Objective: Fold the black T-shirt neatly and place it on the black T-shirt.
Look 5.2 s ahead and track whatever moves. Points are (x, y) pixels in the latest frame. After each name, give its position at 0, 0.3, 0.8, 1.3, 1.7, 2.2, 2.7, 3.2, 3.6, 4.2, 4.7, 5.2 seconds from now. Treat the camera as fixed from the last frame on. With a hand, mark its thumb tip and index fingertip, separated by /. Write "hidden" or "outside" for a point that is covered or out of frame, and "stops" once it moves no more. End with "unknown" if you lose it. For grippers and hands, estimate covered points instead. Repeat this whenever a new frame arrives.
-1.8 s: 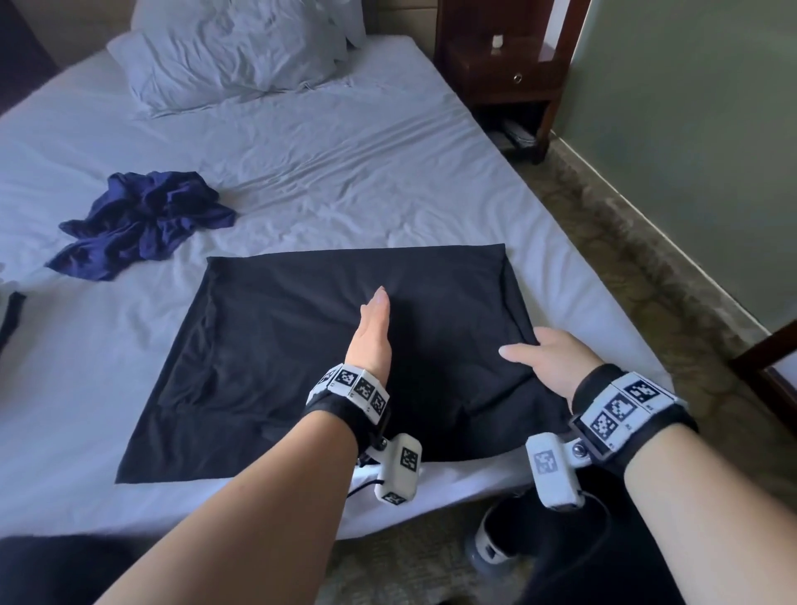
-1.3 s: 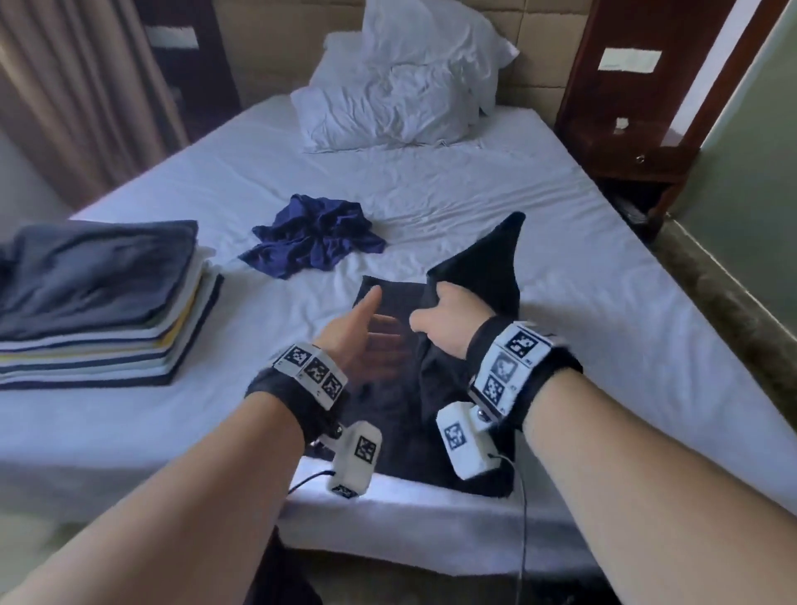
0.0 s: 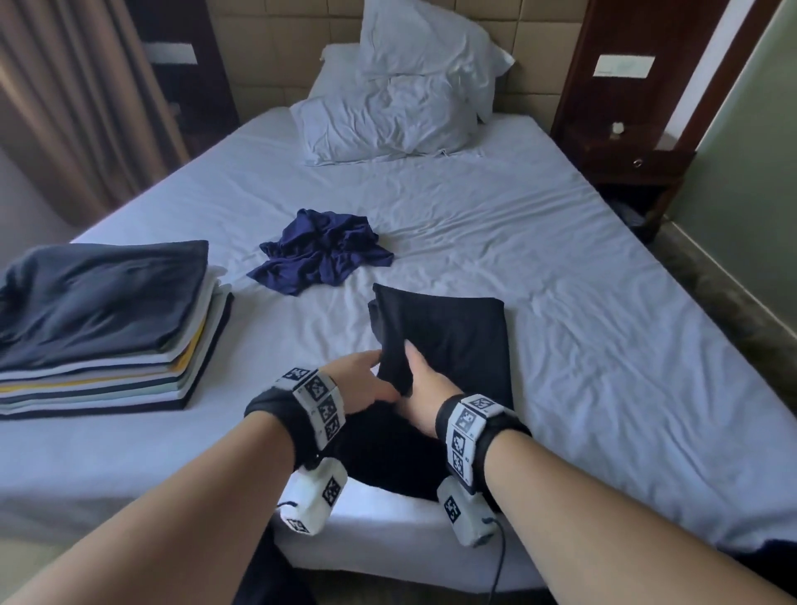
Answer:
black T-shirt: (436, 368) (418, 414) (482, 383) (499, 387) (492, 369) (441, 364) (437, 370) (425, 391) (391, 325) (160, 251) (82, 186) (100, 294)
left hand: (402, 397)/(406, 365) (416, 356)/(443, 334) (462, 316)/(504, 312) (512, 273)/(525, 249) (417, 304)/(413, 277) (331, 318)/(330, 305) (354, 284)/(334, 284) (338, 427)/(322, 432) (280, 302)/(288, 309) outside outside outside
right hand: (391, 395)/(410, 330) (428, 350)/(419, 280) (525, 364)/(542, 330) (553, 386)/(565, 349) (569, 313)/(594, 313) (601, 378)/(605, 359) (574, 294)/(589, 296) (520, 421)/(539, 429) (504, 307)/(506, 318) (242, 212)/(229, 212) (143, 206)/(144, 211) (147, 293)/(154, 300)

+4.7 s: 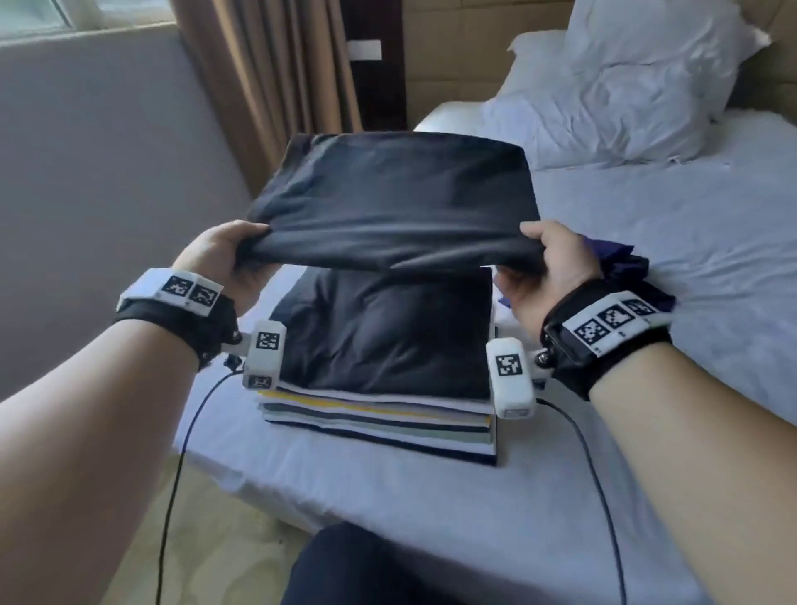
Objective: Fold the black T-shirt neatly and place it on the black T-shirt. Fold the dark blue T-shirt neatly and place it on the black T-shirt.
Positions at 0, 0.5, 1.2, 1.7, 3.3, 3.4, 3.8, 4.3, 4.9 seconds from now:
black T-shirt: (398, 206) (382, 314) (365, 298) stops
dark blue printed T-shirt: (623, 268) (623, 268) (623, 268) (623, 268) (623, 268) (623, 268) (623, 268) (623, 268) (711, 292)
left hand: (270, 251)/(286, 239) (270, 341)/(259, 332) (338, 349)/(324, 313) (347, 363)/(328, 321) unknown
right hand: (508, 244)/(506, 250) (479, 336)/(480, 342) (457, 305)/(465, 269) (410, 336)/(407, 301) (429, 323)/(422, 317) (428, 327)/(419, 320) (605, 348)/(587, 327) (663, 396)/(640, 370) outside/(795, 262)

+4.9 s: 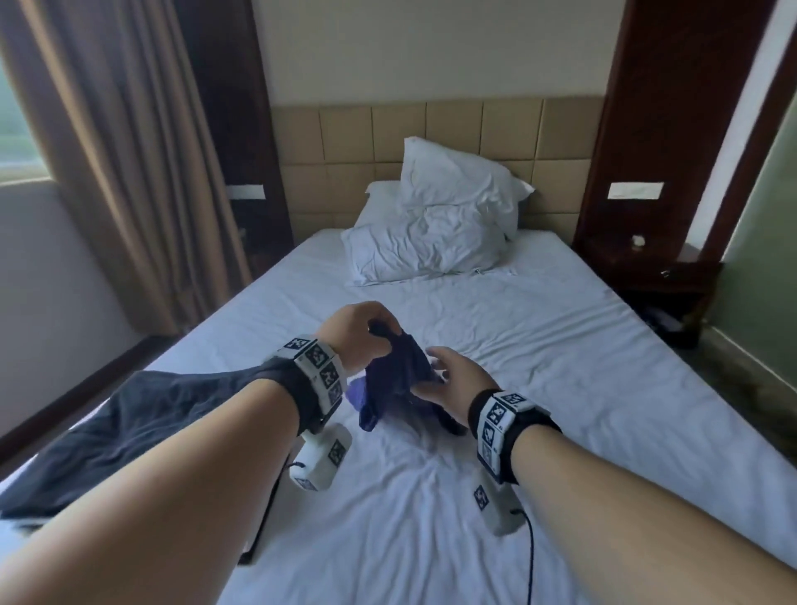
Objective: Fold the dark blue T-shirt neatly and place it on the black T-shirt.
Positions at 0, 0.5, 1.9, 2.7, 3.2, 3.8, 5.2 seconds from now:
dark blue printed T-shirt: (398, 380) (445, 435) (552, 550) (566, 564) outside (544, 534) (506, 487)
left hand: (380, 345)/(399, 335) (309, 252)/(361, 249) unknown
right hand: (414, 387)/(422, 357) (575, 294)/(570, 301) (714, 401)/(690, 430) unknown

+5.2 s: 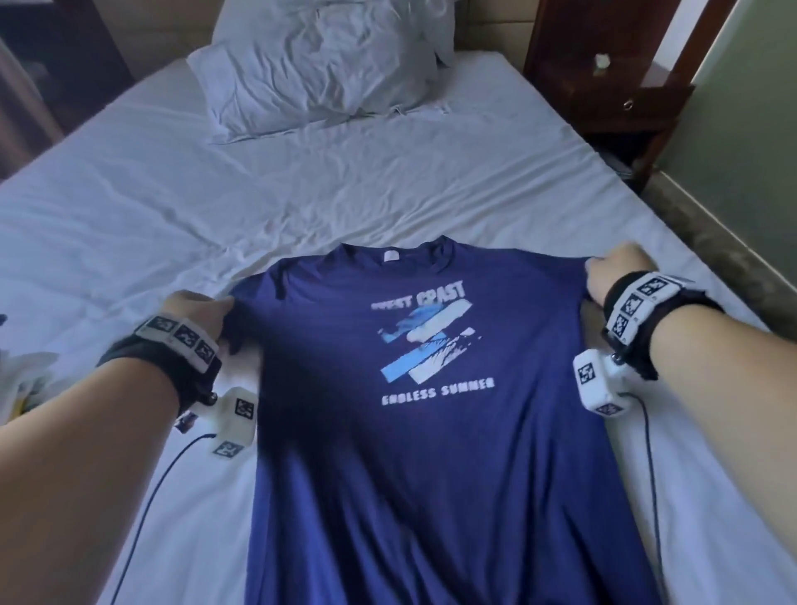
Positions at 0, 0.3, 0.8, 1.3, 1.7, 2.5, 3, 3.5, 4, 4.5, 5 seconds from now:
dark blue printed T-shirt: (430, 418) (437, 426) (441, 471) (444, 543) (441, 568) (491, 505) (480, 432) (497, 447) (473, 439) (474, 432) (449, 446)
left hand: (241, 303)/(225, 318) (251, 380)/(237, 417) outside outside outside (507, 366)/(483, 340) (552, 332)/(498, 291) (554, 321)/(522, 285) (557, 300)/(498, 266) (528, 298)/(501, 259) (502, 377)/(444, 310)
right hand: (594, 267)/(609, 266) (585, 351)/(606, 369) outside outside outside (672, 405)/(659, 418) (580, 293)/(579, 302) (631, 306)/(625, 317) (645, 302)/(640, 310) (640, 273)/(638, 286) (512, 356)/(513, 317)

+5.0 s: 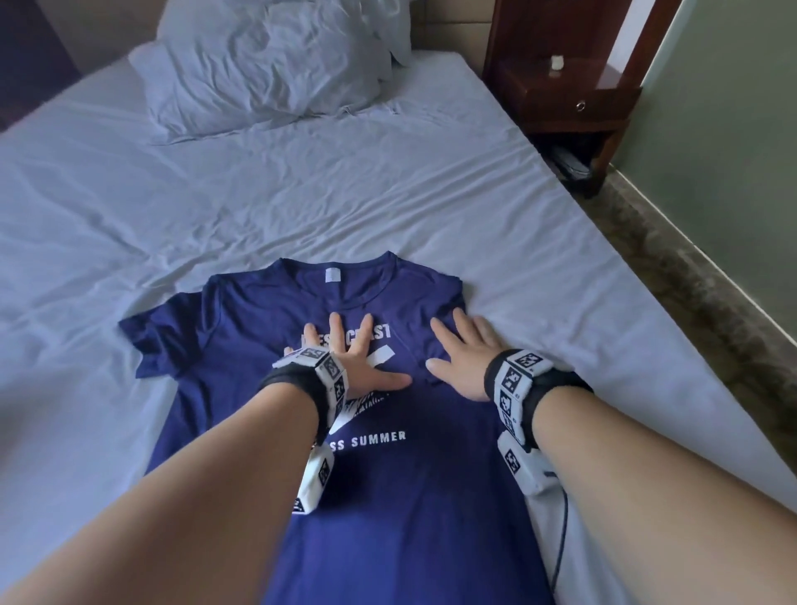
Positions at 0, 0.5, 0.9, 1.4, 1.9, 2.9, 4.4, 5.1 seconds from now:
dark blue printed T-shirt: (374, 449) (374, 449) (350, 459) (305, 465) (317, 466) (346, 459) stops
left hand: (414, 381)/(368, 315) (414, 381)/(372, 317) (192, 310)/(197, 322) (148, 338)/(138, 343) (109, 350)/(115, 346) (194, 389)/(194, 351) (179, 375)/(199, 350) (228, 345)/(218, 307)
right hand: (430, 359)/(435, 320) (424, 367)/(434, 327) (417, 370)/(438, 328) (197, 332)/(220, 302) (149, 364)/(206, 295) (241, 318)/(263, 287) (190, 374)/(249, 296) (207, 402)/(261, 309)

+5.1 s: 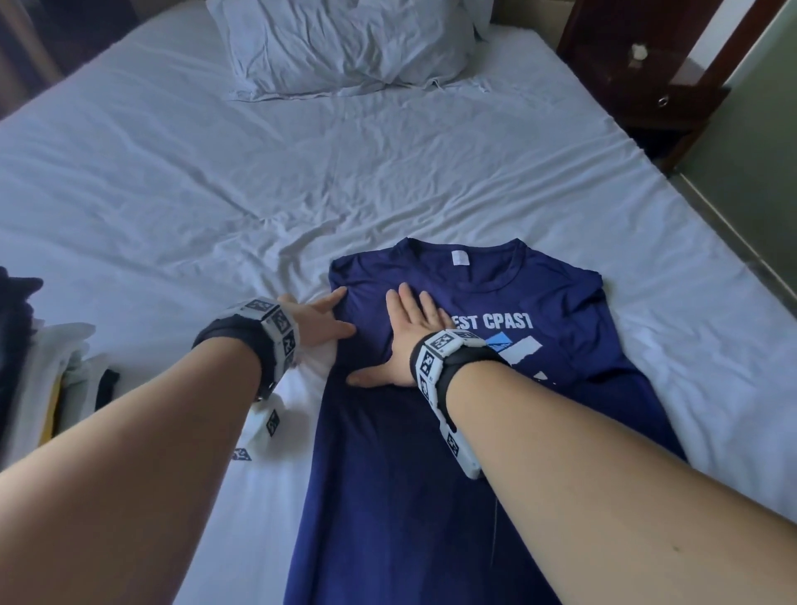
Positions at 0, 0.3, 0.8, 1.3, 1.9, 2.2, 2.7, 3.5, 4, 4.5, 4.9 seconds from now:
dark blue printed T-shirt: (448, 449) (448, 449) (448, 449) (493, 485) outside hidden outside (529, 587) (498, 501) (551, 567) (547, 567)
left hand: (359, 323)/(341, 282) (334, 291)/(319, 276) (298, 522)/(284, 548) outside unknown
right hand: (350, 381)/(391, 288) (427, 322)/(434, 293) (732, 588)/outside outside unknown

